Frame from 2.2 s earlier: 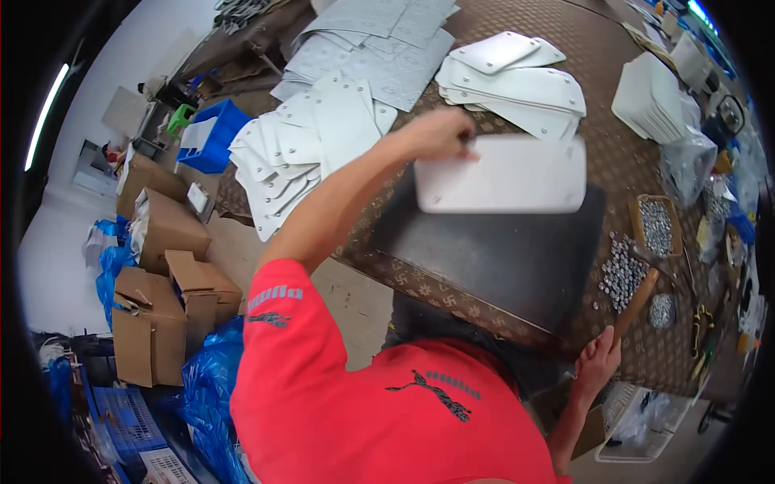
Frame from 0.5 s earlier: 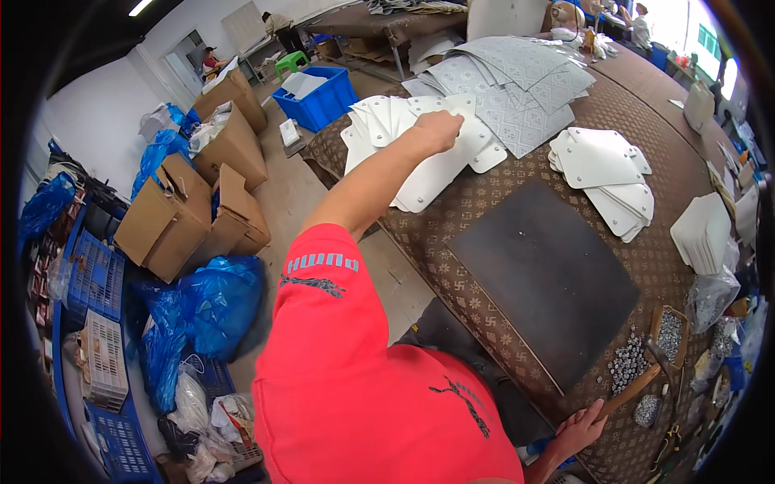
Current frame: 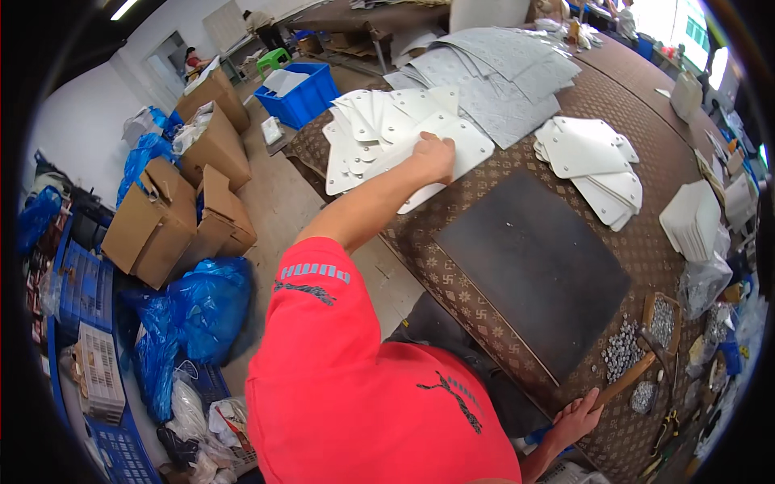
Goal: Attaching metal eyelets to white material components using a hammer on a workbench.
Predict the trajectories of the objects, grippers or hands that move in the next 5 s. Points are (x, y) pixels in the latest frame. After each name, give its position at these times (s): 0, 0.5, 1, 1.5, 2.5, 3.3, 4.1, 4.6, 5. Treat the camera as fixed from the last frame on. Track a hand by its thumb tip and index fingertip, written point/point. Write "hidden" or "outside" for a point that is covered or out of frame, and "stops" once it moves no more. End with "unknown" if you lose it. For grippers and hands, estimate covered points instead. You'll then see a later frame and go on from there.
wooden-handled hammer: (627, 379) (626, 381) (632, 386) (654, 227) (683, 272) (706, 381) (673, 411) (635, 381) (618, 351)
small metal punch: hidden (493, 120) (516, 185) (516, 198) (491, 223) (594, 281) (578, 316) (589, 304) (509, 214)
white panel with four studs: (434, 160) (504, 173) (527, 265) stops
left hand: (445, 182)/(440, 142) (501, 142)/(496, 132) (525, 198)/(529, 193) (517, 209)/(518, 202) (488, 233)/(492, 227) (592, 289)/(598, 287) (573, 323)/(581, 318) (586, 320)/(587, 311) (499, 242)/(528, 210)
right hand: (599, 390)/(587, 403) (594, 392)/(585, 403) (601, 397)/(589, 410) (619, 282)/(602, 302) (568, 295)/(565, 303) (651, 401)/(637, 406) (617, 430)/(603, 437) (596, 409)/(582, 425) (593, 372)/(581, 384)

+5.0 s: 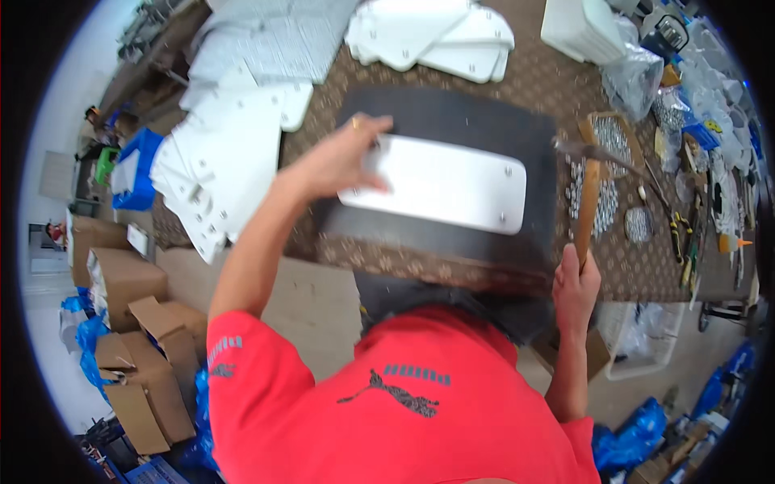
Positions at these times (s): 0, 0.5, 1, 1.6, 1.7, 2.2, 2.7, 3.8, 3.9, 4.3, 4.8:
wooden-handled hammer: (587, 208) (572, 204) (581, 203) (588, 207) (589, 206) (631, 204) (715, 210) (491, 184) (541, 188) (675, 239) (730, 334)
small metal punch: (373, 145) hidden hidden (402, 102) (464, 140) (384, 99) (413, 107) (400, 149) (409, 141) (543, 152) (545, 153)
white panel with four studs: (434, 183) (442, 29) (429, 27) stops
white panel with four studs: (245, 155) (245, 155) (254, 155) (406, 150) (435, 180) (465, 173) stops
left hand: (383, 181)/(390, 126) (368, 27)/(355, 18) (256, 149)/(225, 141) (405, 129)/(398, 108) (464, 159)/(465, 138) (393, 103)/(393, 92) (420, 119)/(420, 110) (406, 165)/(409, 151) (416, 158)/(419, 144) (547, 158)/(552, 150) (545, 164)/(551, 157)
right hand: (574, 244)/(570, 262) (555, 238)/(555, 252) (559, 237)/(556, 245) (564, 236)/(563, 250) (563, 238)/(561, 250) (601, 238)/(590, 257) (686, 196)/(642, 201) (497, 241)/(511, 254) (529, 252)/(539, 263) (634, 284)/(620, 294) (725, 342)/(711, 337)

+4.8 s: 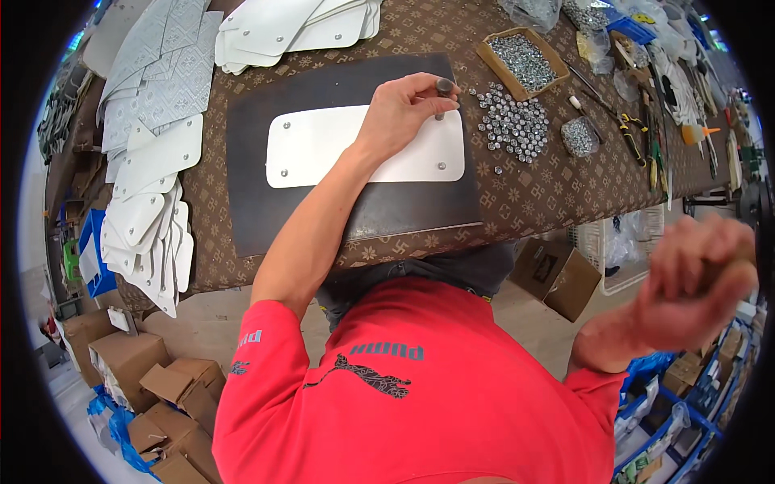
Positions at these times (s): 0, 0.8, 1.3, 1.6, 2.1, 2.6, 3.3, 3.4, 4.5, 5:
wooden-handled hammer: (727, 266) (705, 200) (574, 189) (532, 149) (537, 137) (538, 137) (542, 134) (548, 136) (394, 105) (517, 246)
small metal punch: (442, 94) (448, 144) (425, 112) (298, 125) (187, 26) (236, 72) (369, 199) (330, 172) (248, 170) (277, 196)
white panel with four studs: (363, 145) (363, 145) (363, 145) (363, 149) (306, 9) (302, 31) stops
white panel with four studs: (159, 155) (159, 155) (159, 155) (159, 155) (159, 155) (160, 159) (344, 170) stops
left hand: (445, 106)/(451, 96) (450, 160)/(458, 148) (437, 139)/(441, 130) (311, 139)/(301, 113) (204, 31)/(195, 21) (174, 180)/(176, 151) (364, 193)/(364, 177) (344, 186)/(343, 176) (262, 177)/(259, 165) (286, 212)/(283, 198)
right hand: (721, 283)/(699, 268) (653, 249)/(636, 254) (547, 239)/(547, 251) (521, 190)/(521, 210) (516, 173)/(518, 190) (519, 172)/(518, 186) (524, 170)/(527, 190) (528, 172)/(529, 192) (413, 185)/(427, 205) (387, 292)/(405, 279)

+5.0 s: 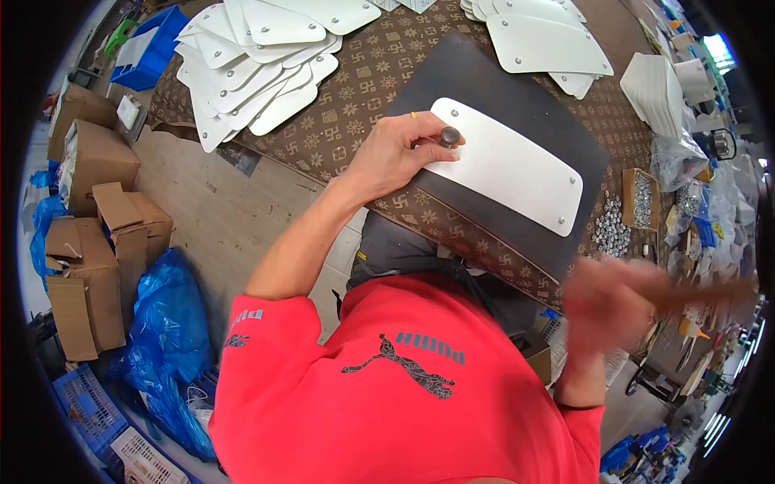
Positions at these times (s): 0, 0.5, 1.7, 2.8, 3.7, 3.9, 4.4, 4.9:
wooden-handled hammer: (702, 296) (678, 260) (700, 412) (615, 267) stops
small metal punch: (448, 138) (578, 153) (579, 209) (499, 49) (479, 7) outside outside outside
white panel with four studs: (558, 27) (558, 27) (558, 27) (558, 27) (558, 27) (560, 10) outside (581, 35)
white panel with four studs: (547, 46) (547, 46) (547, 46) (547, 46) (552, 60) stops
left hand: (443, 156)/(452, 144) (581, 166)/(585, 158) (573, 221)/(581, 213) (509, 70)/(499, 36) (487, 25)/outside (489, 16)/outside outside outside
right hand: (610, 290)/(597, 288) (640, 293)/(624, 306) (670, 377)/(656, 370) (592, 284)/(580, 295) unknown

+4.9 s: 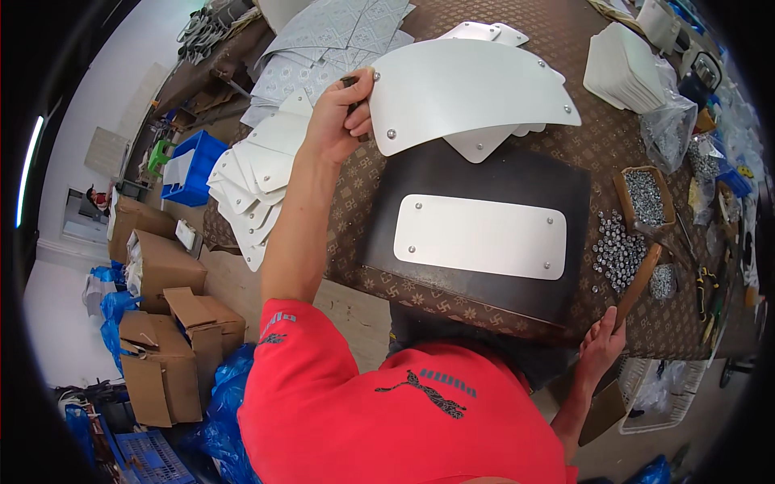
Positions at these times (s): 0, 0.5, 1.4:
small metal punch: (351, 87) (451, 132) hidden
white panel with four studs: (472, 90) (489, 84) hidden
white panel with four studs: (481, 236) (481, 236) (506, 78)
left hand: (368, 74)/(373, 83) (469, 145)/(458, 120) (497, 91)/(480, 62)

